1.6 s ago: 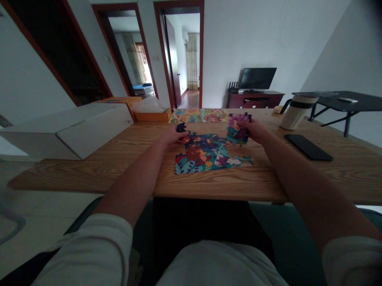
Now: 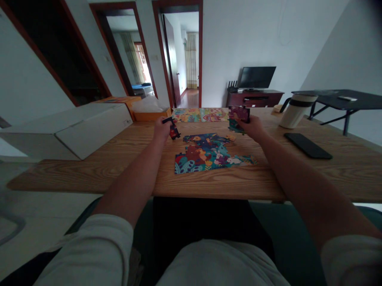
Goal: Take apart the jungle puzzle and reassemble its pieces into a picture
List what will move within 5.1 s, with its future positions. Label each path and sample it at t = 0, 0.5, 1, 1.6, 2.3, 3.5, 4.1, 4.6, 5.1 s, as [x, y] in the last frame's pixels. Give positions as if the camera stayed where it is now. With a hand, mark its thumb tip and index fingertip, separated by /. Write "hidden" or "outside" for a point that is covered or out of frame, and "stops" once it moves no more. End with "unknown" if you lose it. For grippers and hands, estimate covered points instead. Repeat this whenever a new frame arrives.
purple and teal puzzle section: [239, 120] [233, 121] [227, 136] [224, 135] [224, 136] [227, 138] [227, 138] [230, 136] hidden
navy and red puzzle section: [173, 129] [172, 130] [171, 129] [172, 129] [173, 128] [193, 135] [177, 130] [187, 138] hidden
left hand: [173, 123]/[172, 119] [171, 114]/[172, 118] [174, 115]/[174, 115] [174, 117]/[175, 120] [174, 114]/[175, 118] [195, 138]/[199, 137] [178, 131]/[180, 130] [193, 142]/[192, 138] [181, 136]/[181, 133]
right hand: [233, 120]/[236, 124] [232, 126]/[234, 130] [232, 134]/[228, 133] [221, 139]/[219, 133] [225, 139]/[220, 135] [202, 168]/[198, 158] [230, 132]/[230, 128] [224, 138]/[225, 135] [234, 136]/[232, 131]

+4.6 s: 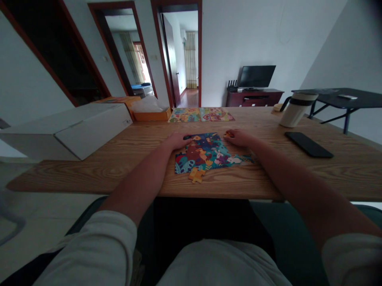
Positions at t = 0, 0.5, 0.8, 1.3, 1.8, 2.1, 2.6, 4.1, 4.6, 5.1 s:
jungle puzzle: [207, 153] [207, 153] [207, 153] [207, 152] [205, 152] [206, 151] [208, 149] [211, 127] [209, 128] [207, 129]
purple and teal puzzle section: [230, 135] hidden hidden hidden [252, 136] [252, 136] [252, 136] hidden hidden hidden
left hand: [193, 141]/[192, 137] [181, 136]/[181, 133] [191, 131]/[188, 132] [191, 129]/[190, 130] [192, 129]/[190, 130] [193, 129]/[191, 130] [194, 131]/[192, 131] [201, 135]/[201, 126] [201, 135]/[201, 128] [200, 128]/[199, 128]
right hand: [224, 137]/[225, 134] [234, 135]/[232, 130] [222, 129]/[221, 128] [224, 128]/[224, 127] [216, 136]/[213, 135] [215, 135]/[212, 134] [212, 136]/[213, 131] [227, 112]/[229, 108] [222, 117]/[223, 115] [221, 117]/[222, 116]

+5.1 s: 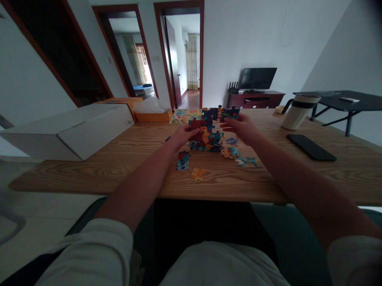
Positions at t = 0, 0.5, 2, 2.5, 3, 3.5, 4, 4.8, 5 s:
jungle puzzle: [209, 131] [207, 132] [205, 130] [203, 135] [200, 132] [204, 136] [207, 135] [209, 137] [209, 137]
left hand: [202, 130]/[201, 129] [202, 130]/[201, 130] [202, 137]/[202, 132] [203, 137]/[200, 133] [204, 134]/[200, 132] [206, 145]/[203, 143] [209, 142]/[207, 139] [209, 142]/[204, 143] [206, 141]/[202, 142]
right hand: [223, 118]/[224, 118] [214, 134]/[212, 130] [216, 136]/[213, 126] [211, 140]/[209, 138] [213, 134]/[213, 137] [210, 139]/[208, 130] [212, 135]/[212, 135] [210, 144]/[212, 142] [211, 140]/[213, 137]

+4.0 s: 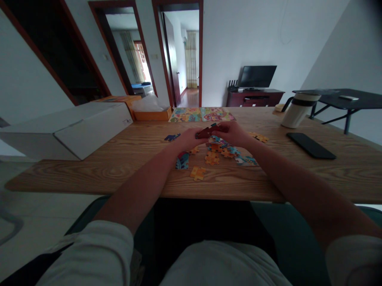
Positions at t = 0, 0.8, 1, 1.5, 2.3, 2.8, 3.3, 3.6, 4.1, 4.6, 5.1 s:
jungle puzzle: [207, 133] [208, 136] [209, 136] [214, 145] stops
teal and white puzzle strip: [245, 160] [245, 160] [245, 160] [245, 160] [245, 160] [245, 160] [245, 160] [245, 160] [245, 160] [245, 161] [241, 178]
left hand: [209, 141]/[207, 138] [208, 141]/[203, 142] [206, 140]/[202, 141] [185, 135]/[183, 134] [186, 142]/[184, 135] [186, 141]/[187, 137] [186, 142]/[187, 138] stops
right hand: [212, 134]/[211, 134] [210, 143]/[212, 140] [211, 139]/[213, 136] [236, 132]/[239, 128] [235, 139]/[237, 132] [234, 137]/[232, 126] [232, 131]/[231, 119] [229, 130]/[232, 128] [229, 132]/[232, 128] [244, 166]/[240, 159] [245, 195]/[238, 181]

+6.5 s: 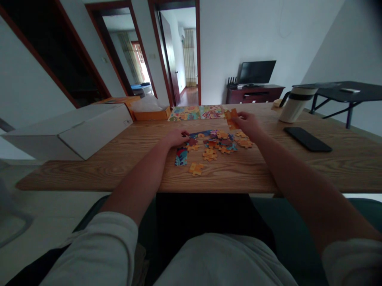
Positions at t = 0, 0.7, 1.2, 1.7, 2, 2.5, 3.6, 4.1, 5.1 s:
leaf-patterned puzzle corner: [181, 157] [181, 157] [181, 157] [181, 157] [182, 156] [182, 155] [200, 130] hidden hidden
left hand: [189, 139]/[189, 137] [189, 139]/[189, 137] [189, 139]/[189, 137] [188, 139]/[189, 136] [188, 139]/[189, 137] [189, 139]/[190, 137] [191, 140]/[191, 137] [199, 142]/[195, 136] [198, 139]/[195, 134]
right hand: [229, 114]/[232, 118] [230, 118]/[231, 121] [198, 154]/[194, 145] [179, 169]/[181, 158] [177, 164]/[177, 163] [178, 162]/[180, 159] [203, 133]/[201, 132] [217, 140]/[215, 135] [221, 130]/[221, 127]

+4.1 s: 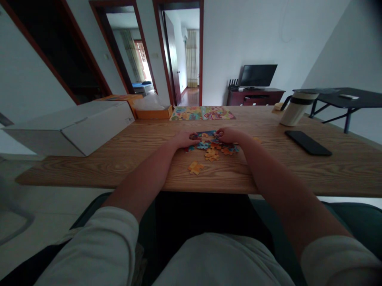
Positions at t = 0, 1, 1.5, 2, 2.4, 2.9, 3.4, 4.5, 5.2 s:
jungle puzzle: [211, 145] [211, 145] [211, 145] [213, 144] [213, 144] [213, 145] [213, 145] [213, 146] [219, 146]
right hand: [218, 140]/[217, 136] [223, 131]/[222, 128] [226, 132]/[229, 132] [219, 132]/[217, 136] [219, 132]/[218, 133] [218, 132]/[218, 130] [216, 140]/[214, 130] [206, 142]/[211, 138] [239, 129]/[241, 128]

